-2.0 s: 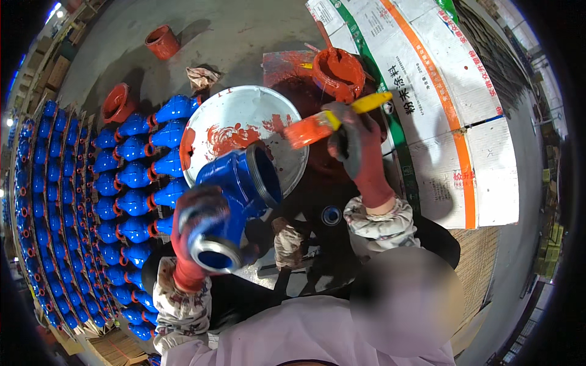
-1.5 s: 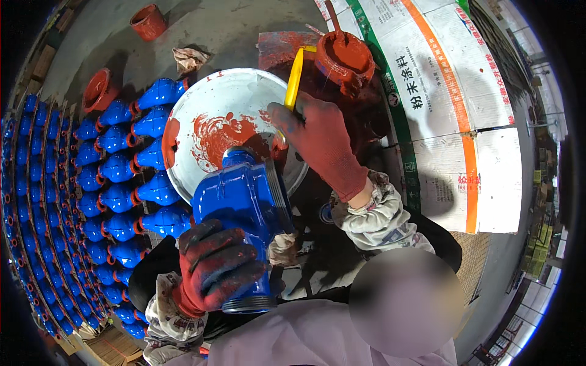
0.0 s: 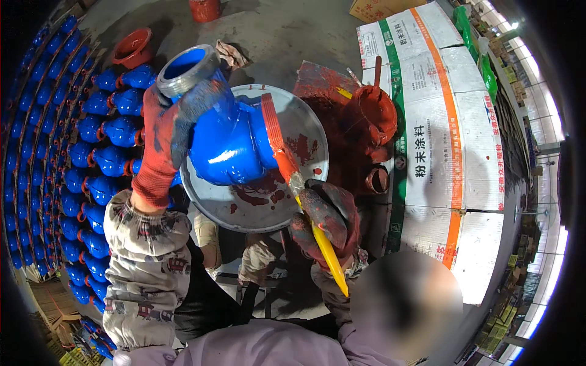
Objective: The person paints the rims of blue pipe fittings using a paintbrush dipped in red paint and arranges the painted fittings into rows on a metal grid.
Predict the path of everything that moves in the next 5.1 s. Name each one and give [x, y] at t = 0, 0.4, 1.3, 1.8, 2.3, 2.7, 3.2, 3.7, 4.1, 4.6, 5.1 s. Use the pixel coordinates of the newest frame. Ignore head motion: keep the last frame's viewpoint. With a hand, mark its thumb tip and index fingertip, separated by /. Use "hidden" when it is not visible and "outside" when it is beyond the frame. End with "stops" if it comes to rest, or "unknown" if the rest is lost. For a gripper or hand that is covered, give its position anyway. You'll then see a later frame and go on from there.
blue pipe fitting: [223, 130] [206, 122] [187, 138] [187, 181] [169, 159] [171, 175] [166, 180] [182, 140] [244, 146] [278, 228] [282, 225]
yellow-handled paintbrush: [309, 215] [326, 169] outside outside [246, 363] hidden hidden [412, 200] [410, 186] [306, 119] [226, 140]
left hand: [205, 88]/[207, 64] [152, 82]/[167, 59] [120, 124]/[140, 107] [122, 126]/[131, 115] [70, 141]/[83, 108] [72, 140]/[98, 97] [64, 146]/[80, 114] [110, 106]/[137, 77] [233, 120]/[219, 80] [291, 299]/[319, 291] [306, 304]/[323, 293]
right hand: [287, 217]/[310, 201] [298, 179]/[321, 149] outside unknown

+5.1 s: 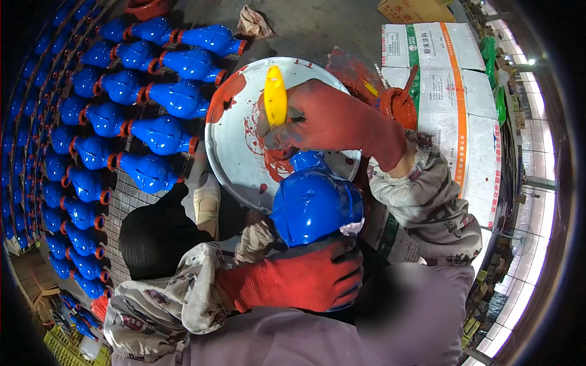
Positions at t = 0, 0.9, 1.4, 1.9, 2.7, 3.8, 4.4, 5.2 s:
blue pipe fitting: [314, 212] [313, 217] [310, 219] [316, 216] [312, 218] [256, 146] [205, 107] [210, 104]
yellow-handled paintbrush: [277, 114] [318, 106] [363, 134] [277, 117] [340, 116] [340, 143] [328, 151] [340, 129]
left hand: [332, 293]/[351, 282] [325, 296]/[344, 285] [315, 299]/[333, 293] [332, 295]/[349, 287] [318, 294]/[334, 289] [212, 162]/[193, 92] [137, 90]/[138, 68] [130, 80]/[140, 75]
right hand: [279, 135]/[266, 120] [315, 118]/[308, 107] [368, 133]/[362, 113] [276, 148]/[274, 130] [331, 123]/[330, 116] [331, 140]/[332, 134] [314, 144]/[319, 143] [331, 125]/[336, 113]

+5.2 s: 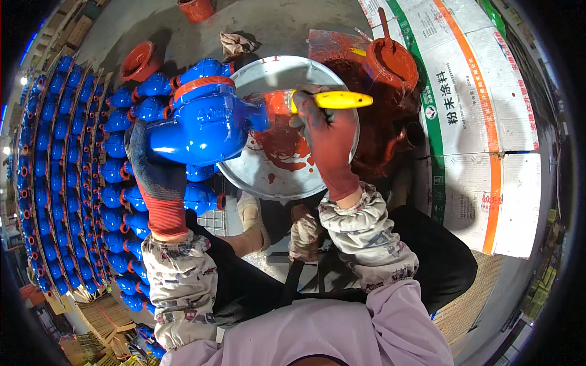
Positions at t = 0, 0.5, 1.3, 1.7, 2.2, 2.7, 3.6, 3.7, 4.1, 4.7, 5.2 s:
blue pipe fitting: [203, 126] [202, 116] [204, 111] [205, 109] [204, 109] [210, 111] [211, 122] [209, 122] [217, 112] [290, 97] [327, 107]
yellow-handled paintbrush: [316, 101] [304, 130] [304, 125] [297, 148] [306, 115] [321, 72] [321, 125] [318, 138] [337, 150] [458, 122] outside
left hand: [136, 133]/[143, 126] [143, 128]/[151, 113] [163, 123]/[148, 102] [164, 130]/[151, 104] [167, 125]/[151, 98] [173, 117]/[153, 90] [148, 114]/[155, 84] [147, 113]/[154, 85] [171, 117]/[166, 86] [320, 115]/[290, 49] [359, 135]/[344, 64]
right hand: [305, 101]/[306, 88] [296, 133]/[301, 119] [292, 124]/[298, 112] [285, 146]/[290, 137] [295, 116]/[297, 108] [314, 72]/[314, 72] [309, 127]/[307, 117] [309, 137]/[312, 128] [331, 152]/[335, 138] [475, 125]/[454, 94] outside/[411, 2]

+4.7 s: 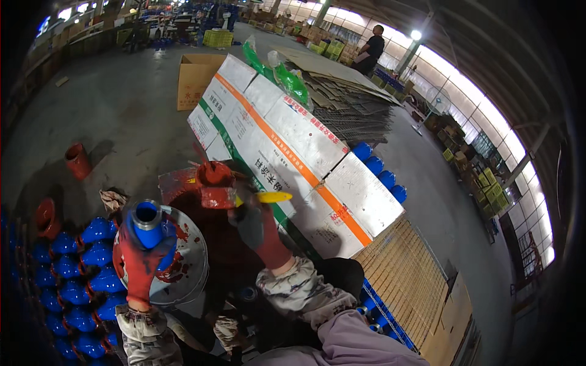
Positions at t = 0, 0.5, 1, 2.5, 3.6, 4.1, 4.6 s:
blue pipe fitting: [151, 233] [175, 232] [178, 233] [160, 228] [144, 235] [140, 222] [147, 235]
yellow-handled paintbrush: [245, 198] [185, 145] [171, 161] [186, 245] [179, 238] [153, 257] [188, 225]
left hand: [167, 237]/[143, 209] [199, 239]/[173, 204] [201, 242]/[177, 205] [178, 232]/[149, 200] [150, 237]/[135, 212] [142, 227]/[122, 215] [155, 233]/[133, 209]
right hand: [253, 192]/[238, 183] [172, 149]/[192, 148] [171, 172]/[174, 163] [184, 248]/[171, 234] [175, 241]/[171, 232] [153, 266]/[143, 251] [184, 230]/[180, 214]

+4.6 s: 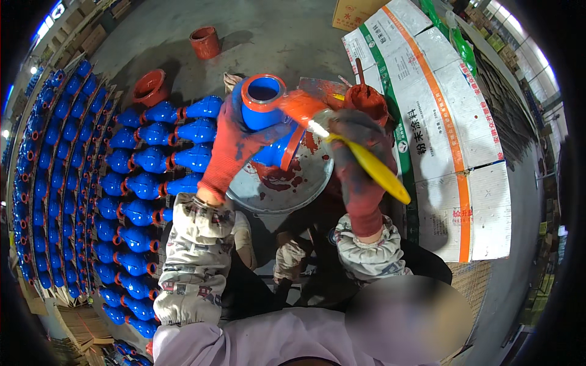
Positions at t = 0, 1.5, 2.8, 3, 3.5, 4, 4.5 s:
yellow-handled paintbrush: [341, 142] [343, 125] [325, 98] [315, 131] [290, 59] [310, 57] [272, 39]
left hand: [283, 131]/[264, 94] [275, 134]/[262, 100] [280, 139]/[264, 100] [279, 133]/[248, 99] [287, 135]/[254, 98] [290, 138]/[256, 96] [281, 144]/[261, 95]
right hand: [331, 144]/[338, 123] [329, 128]/[338, 114] [302, 100]/[315, 85] [291, 131]/[297, 118] [277, 61]/[282, 51] [292, 84]/[295, 70] [260, 65]/[254, 55]

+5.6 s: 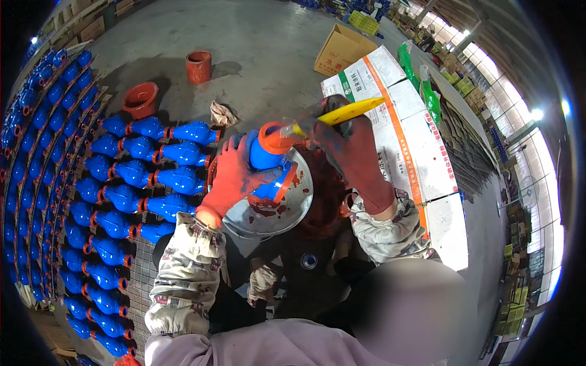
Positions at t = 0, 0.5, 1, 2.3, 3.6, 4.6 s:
blue pipe fitting: [268, 165] [270, 170] [263, 169] [203, 142] [196, 141] [186, 143]
yellow-handled paintbrush: [325, 120] [346, 98] [383, 142] [366, 193] [294, 209] [307, 189]
left hand: [277, 172]/[254, 130] [274, 180]/[265, 138] [271, 186]/[250, 144] [187, 159]/[176, 129] [157, 153]/[189, 128] [202, 170]/[172, 135]
right hand: [315, 125]/[313, 111] [339, 96]/[339, 90] [386, 140]/[380, 133] [381, 202]/[374, 175] [286, 209]/[306, 191] [294, 197]/[307, 176]

